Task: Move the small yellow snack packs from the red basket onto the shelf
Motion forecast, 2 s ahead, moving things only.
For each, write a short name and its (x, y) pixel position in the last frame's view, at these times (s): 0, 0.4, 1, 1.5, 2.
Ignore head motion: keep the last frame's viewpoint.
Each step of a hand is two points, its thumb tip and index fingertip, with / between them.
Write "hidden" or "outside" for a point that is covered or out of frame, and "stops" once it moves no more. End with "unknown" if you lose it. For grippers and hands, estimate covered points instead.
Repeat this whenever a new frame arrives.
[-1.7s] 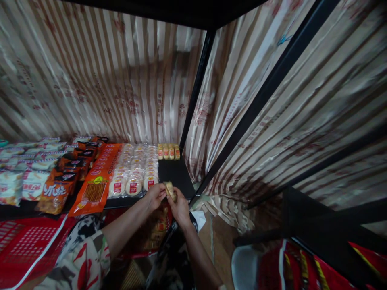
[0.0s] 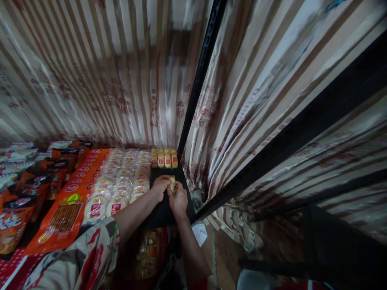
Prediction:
right hand: (170, 189)/(173, 183) (171, 189)/(174, 183) (172, 192)/(177, 184) (169, 196)/(174, 185) (173, 188)/(174, 182)

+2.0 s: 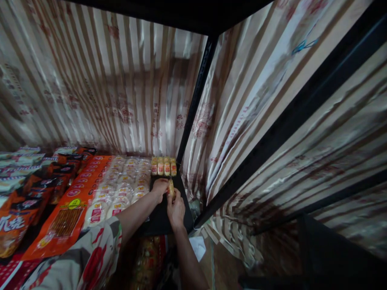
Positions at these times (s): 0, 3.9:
small yellow snack pack: (171, 189) (147, 177)
left hand: (169, 186)/(169, 181) (155, 257)/(157, 241)

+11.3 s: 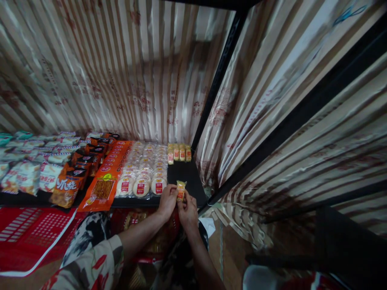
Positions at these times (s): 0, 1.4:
small yellow snack pack: (181, 192) (181, 160)
left hand: (176, 192)/(179, 190) (178, 164)/(181, 162)
right hand: (181, 200)/(183, 190) (179, 167)/(183, 162)

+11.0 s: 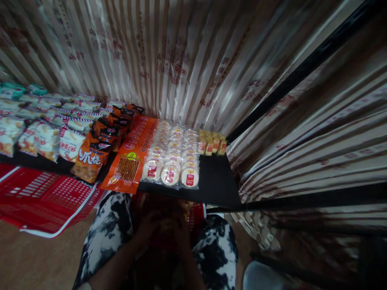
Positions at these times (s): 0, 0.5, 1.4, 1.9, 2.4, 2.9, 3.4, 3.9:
small yellow snack pack: hidden hidden (176, 229) (188, 236) (197, 235) (196, 217) (199, 214) (206, 214)
left hand: (162, 223)/(162, 214) (164, 227)/(166, 220) (171, 232)/(171, 219) (189, 249)/(189, 227) (206, 252)/(202, 232) (201, 227)/(192, 217) (202, 219)/(196, 213) unknown
right hand: (174, 220)/(173, 215) (176, 224)/(173, 218) (185, 220)/(183, 215) (197, 219)/(194, 215) (204, 213)/(200, 216) (210, 206)/(201, 202) (204, 219)/(201, 210) (209, 218)/(206, 209)

